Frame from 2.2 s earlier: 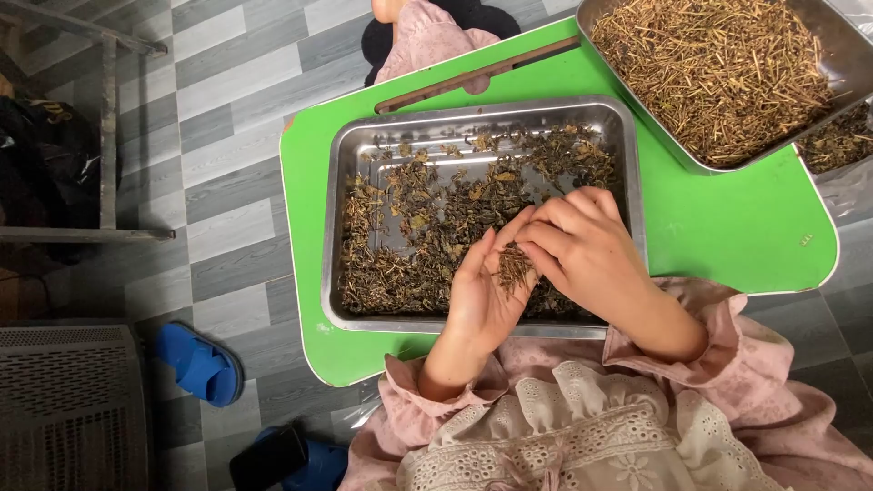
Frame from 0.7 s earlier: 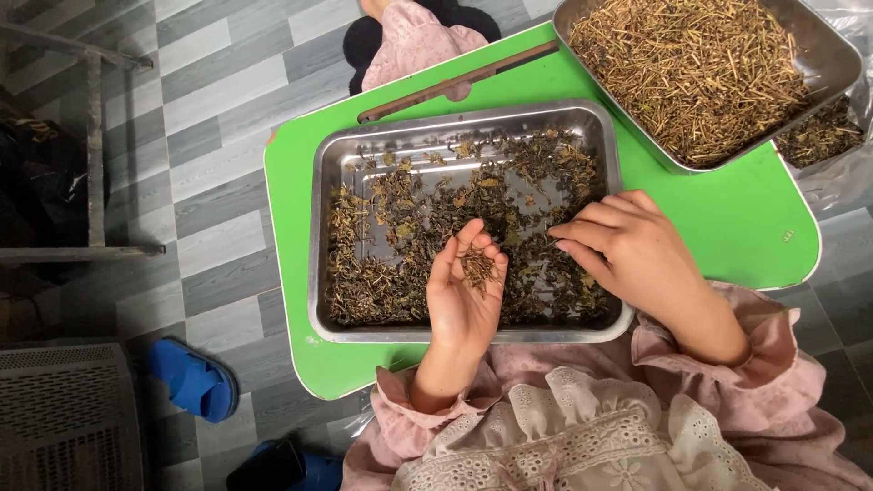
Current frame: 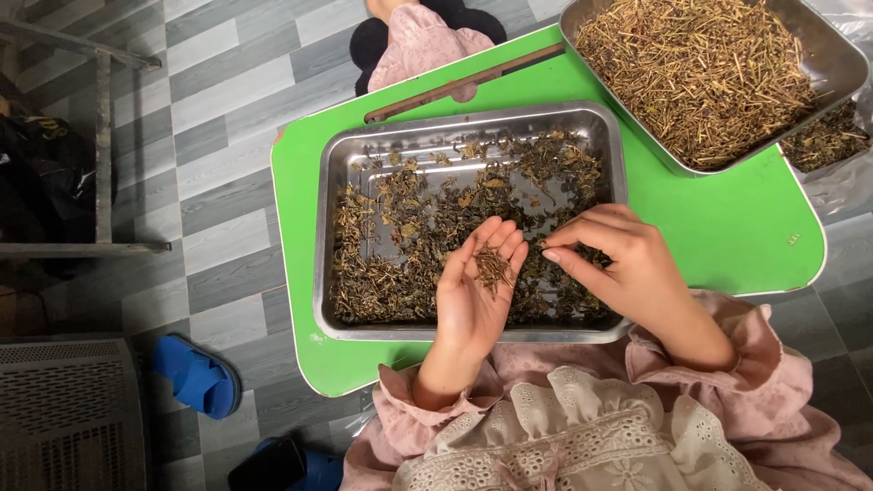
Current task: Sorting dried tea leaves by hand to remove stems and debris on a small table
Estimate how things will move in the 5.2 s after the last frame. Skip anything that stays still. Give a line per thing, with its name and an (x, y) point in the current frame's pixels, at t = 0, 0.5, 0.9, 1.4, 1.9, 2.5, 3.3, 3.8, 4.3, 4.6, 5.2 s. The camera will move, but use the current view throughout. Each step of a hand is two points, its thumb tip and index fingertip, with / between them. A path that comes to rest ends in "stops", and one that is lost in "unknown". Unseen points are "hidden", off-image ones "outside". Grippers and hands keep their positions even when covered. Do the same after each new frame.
left hand: (467, 238)/(495, 217) (459, 241)/(481, 221) (459, 239)/(478, 226) (459, 240)/(482, 227) (461, 240)/(482, 228) (467, 241)/(493, 223) stops
right hand: (555, 247)/(549, 248) (558, 245)/(556, 233) (583, 228)/(577, 219) (553, 269)/(561, 269) (560, 268)/(565, 266) (516, 261)/(525, 258) (548, 280)/(551, 268) (549, 279)/(543, 256) (551, 260)/(542, 244) (549, 278)/(552, 259) (547, 268)/(562, 271)

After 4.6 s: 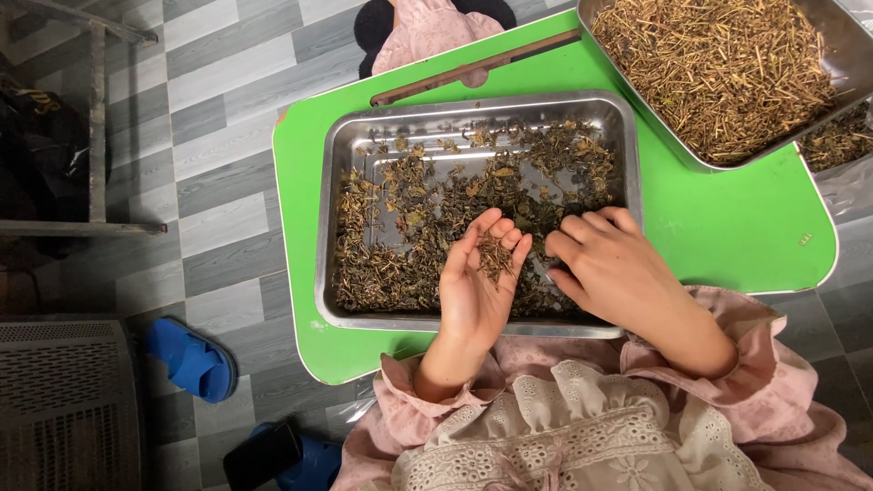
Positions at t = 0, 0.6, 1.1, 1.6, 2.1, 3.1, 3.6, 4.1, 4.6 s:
small bunch of dried tea stems: (494, 255) (495, 256) (497, 256) (512, 260) (506, 256) (493, 257) (494, 257) (484, 253) (486, 255)
left hand: (469, 229)/(494, 210) (470, 230)/(493, 212) (475, 231)/(498, 213) (489, 235)/(523, 212) (482, 231)/(518, 205) (470, 233)/(498, 208) (471, 231)/(498, 209) (461, 231)/(484, 208) (465, 234)/(486, 210)
right hand: (555, 271)/(559, 251) (553, 260)/(568, 264) (559, 272)/(570, 266) (552, 245)/(551, 241) (573, 230)/(565, 216) (552, 265)/(556, 252) (558, 249)/(569, 255) (542, 231)/(537, 229) (534, 250)/(539, 250)

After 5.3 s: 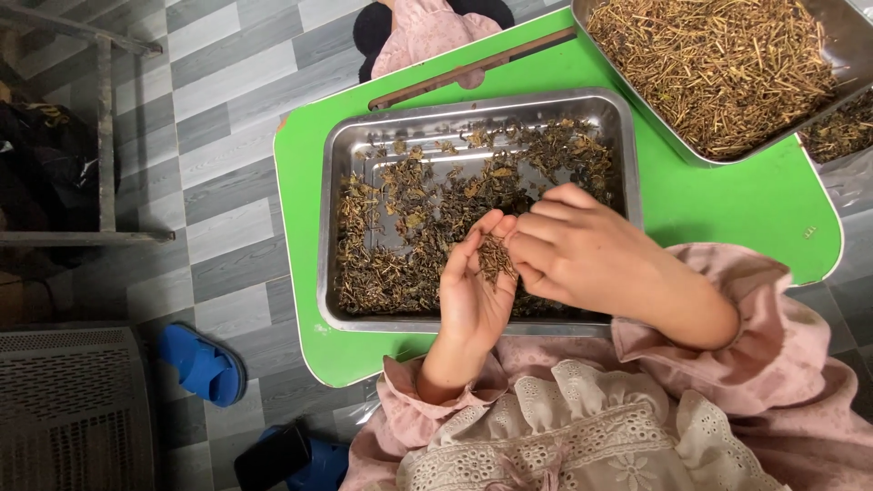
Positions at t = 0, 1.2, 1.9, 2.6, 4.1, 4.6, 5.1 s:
small bunch of dried tea stems: (494, 255) (485, 268) hidden hidden hidden (470, 266) (469, 267)
left hand: (473, 237)/(493, 215) (476, 231)/(491, 222) (532, 246)/(545, 241) (528, 244)/(536, 240) (461, 233)/(481, 228) (452, 234)/(473, 237) (453, 237)/(473, 238)
right hand: (517, 252)/(531, 258) (562, 256)/(576, 259) (564, 245)/(562, 249) (551, 254)/(549, 252) (593, 235)/(579, 218) (586, 250)/(587, 248) (543, 280)/(549, 283)

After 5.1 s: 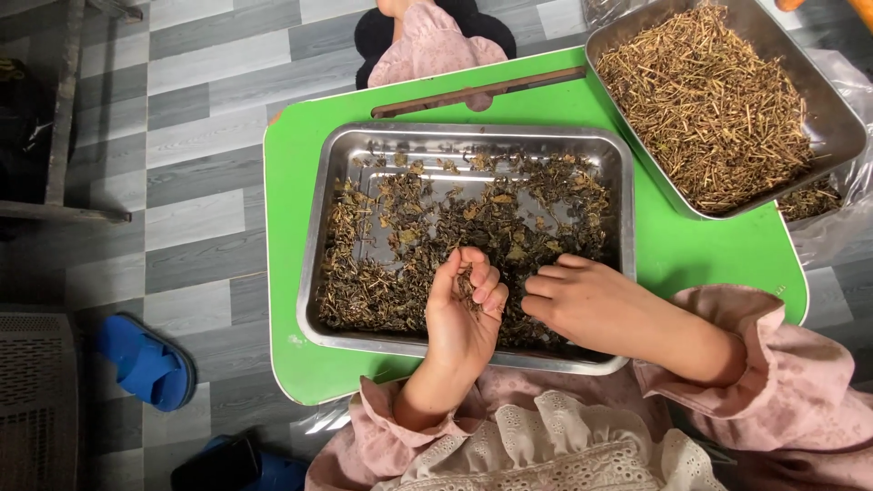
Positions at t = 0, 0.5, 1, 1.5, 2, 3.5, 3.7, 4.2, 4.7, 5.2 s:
small bunch of dried tea stems: (465, 285) (465, 285) (477, 285) (499, 288) (487, 283) stops
left hand: (451, 253)/(472, 256) (453, 252)/(471, 256) (455, 252)/(475, 249) (477, 255)/(510, 240) (464, 252)/(486, 247) stops
right hand: (536, 305)/(541, 309) (546, 301)/(554, 303) (559, 309)/(564, 310) (549, 277)/(541, 272) (572, 295)/(586, 287) (601, 305)/(566, 311) (580, 294)/(556, 297) (563, 329)/(559, 328) (564, 329)/(578, 334) (571, 306)/(585, 310)

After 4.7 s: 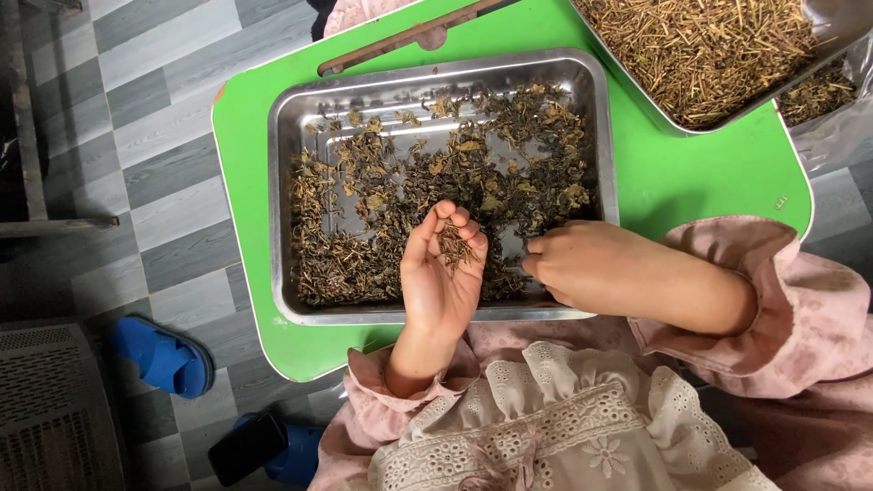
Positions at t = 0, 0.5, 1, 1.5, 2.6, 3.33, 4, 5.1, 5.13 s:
left hand: (429, 213)/(446, 207) (431, 213)/(451, 206) (431, 213)/(451, 206) (440, 215)/(464, 200) (427, 213)/(449, 197) (429, 213)/(450, 198) (453, 218)/(468, 204) (411, 215)/(433, 197) (411, 215)/(433, 197)
right hand: (547, 278)/(562, 281) (551, 254)/(566, 255) (547, 266)/(558, 260) (511, 238)/(491, 206) (519, 272)/(514, 264) (524, 259)/(529, 259) (542, 231)/(528, 217) (509, 278)/(496, 272) (511, 272)/(499, 267)

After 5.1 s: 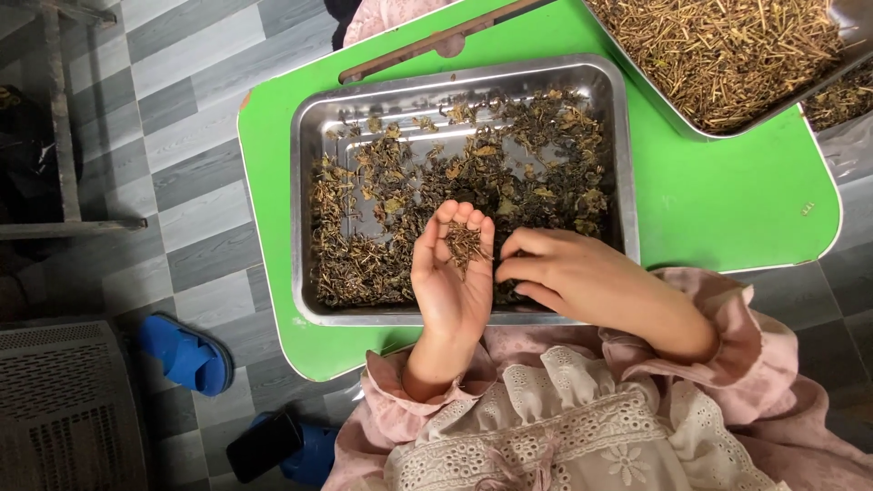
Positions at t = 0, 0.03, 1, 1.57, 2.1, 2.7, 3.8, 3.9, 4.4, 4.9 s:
small bunch of dried tea stems: (464, 244) (463, 244) (468, 245) (475, 248) hidden hidden (484, 254) stops
left hand: (428, 222)/(450, 204) (428, 222)/(450, 204) (435, 221)/(457, 205) (448, 218)/(470, 204) (517, 239)/(536, 218) (524, 244)/(531, 233) (467, 217)/(499, 205) (466, 218)/(495, 205) (458, 218)/(484, 209) (458, 221)/(481, 209)
right hand: (525, 285)/(512, 279) (527, 279)/(515, 274) (542, 265)/(552, 261) (551, 241)/(561, 248) (544, 232)/(542, 238) (572, 233)/(574, 231) (508, 262)/(509, 259) (493, 265)/(498, 244) (542, 293)/(524, 279) (533, 284)/(502, 267)

